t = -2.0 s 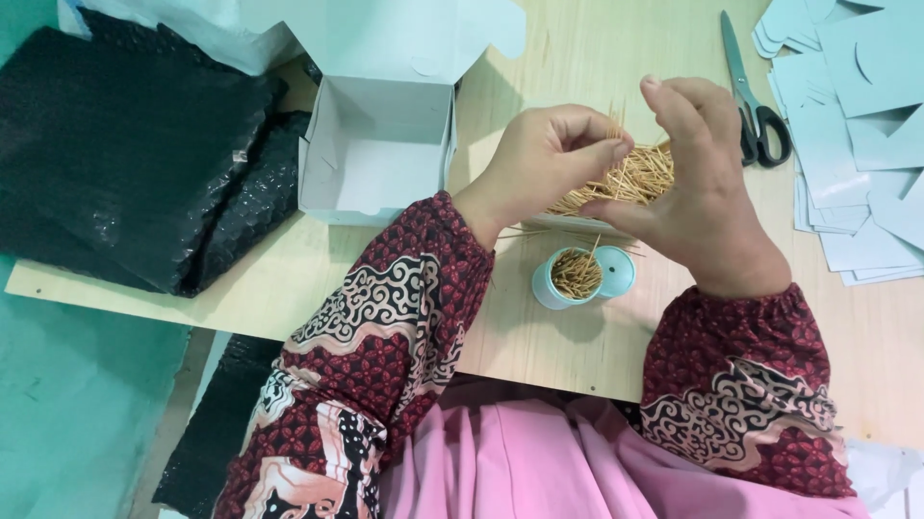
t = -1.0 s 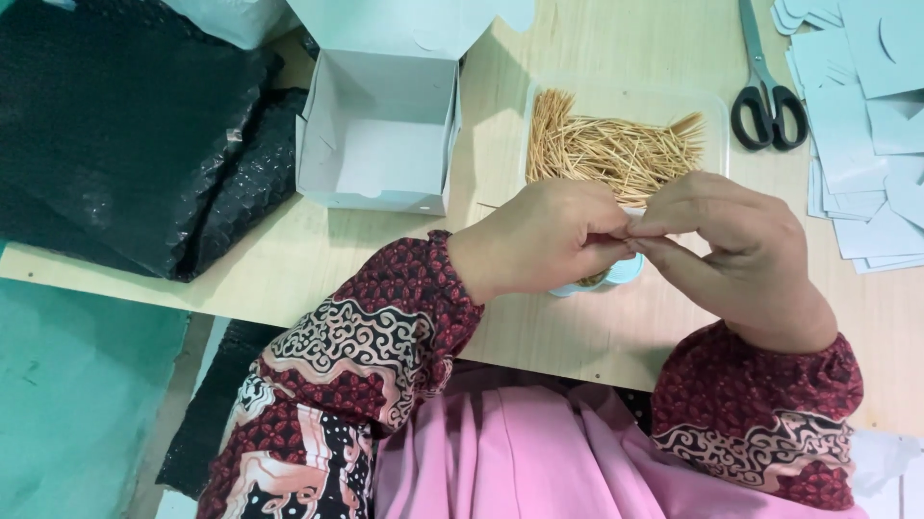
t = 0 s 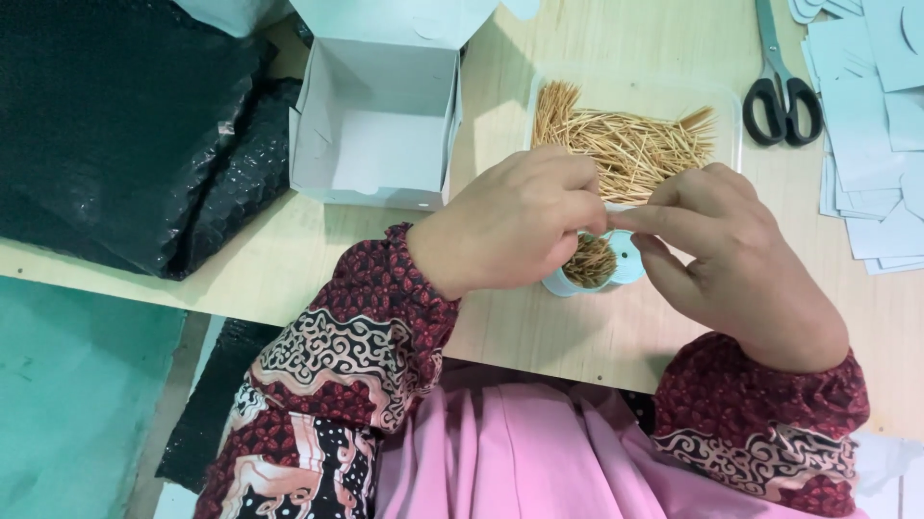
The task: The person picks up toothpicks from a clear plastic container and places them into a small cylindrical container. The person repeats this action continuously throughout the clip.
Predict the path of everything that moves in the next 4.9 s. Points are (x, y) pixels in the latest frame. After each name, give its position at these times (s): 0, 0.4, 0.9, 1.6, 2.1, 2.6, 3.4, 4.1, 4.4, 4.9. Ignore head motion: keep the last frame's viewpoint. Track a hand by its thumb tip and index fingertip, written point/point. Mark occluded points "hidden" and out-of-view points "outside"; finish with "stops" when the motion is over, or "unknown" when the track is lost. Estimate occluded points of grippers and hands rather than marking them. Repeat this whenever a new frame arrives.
left hand: (568, 220)/(594, 232) (574, 245)/(564, 260) (573, 266)/(571, 253) (542, 163)/(549, 179) (529, 156)/(535, 178) (539, 202)/(538, 213) (525, 212)/(525, 216) (550, 210)/(545, 222) (630, 159)/(639, 155) (633, 160)/(656, 152)
right hand: (643, 229)/(613, 218) (646, 239)/(609, 231) (608, 266)/(606, 260) (629, 148)/(629, 149) (607, 164)/(610, 162) (625, 149)/(625, 151) (619, 156)/(622, 143) (644, 163)/(641, 130) (578, 208)/(703, 77) (590, 199)/(656, 107)

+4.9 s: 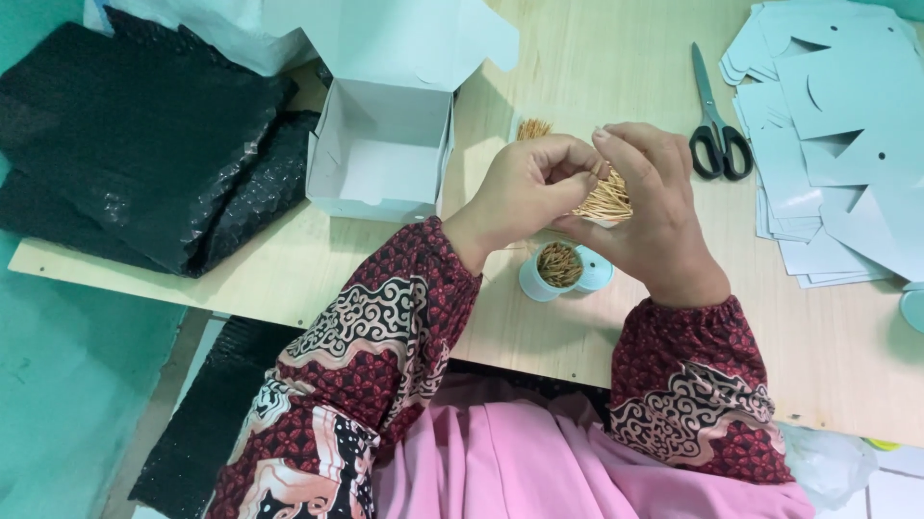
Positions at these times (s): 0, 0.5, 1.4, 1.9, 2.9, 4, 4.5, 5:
small bunch of toothpicks: (595, 173) (585, 231) (555, 252) hidden hidden hidden hidden hidden
small bunch of toothpicks: hidden hidden hidden hidden (617, 153) (599, 156) (599, 201) (567, 247)
left hand: (588, 179)/(605, 172) (584, 232)/(602, 225) (541, 212)/(573, 214) (572, 155)/(608, 152) (604, 161)/(616, 146) (597, 167)/(606, 158) (601, 211)/(616, 203) (572, 255)/(572, 248)
right hand: (556, 209)/(597, 133) (594, 222)/(593, 213) (573, 249)/(567, 245) (589, 201)/(613, 199) (614, 164)/(618, 165) (562, 207)/(604, 121) (604, 200)/(607, 180) (571, 243)/(574, 238)

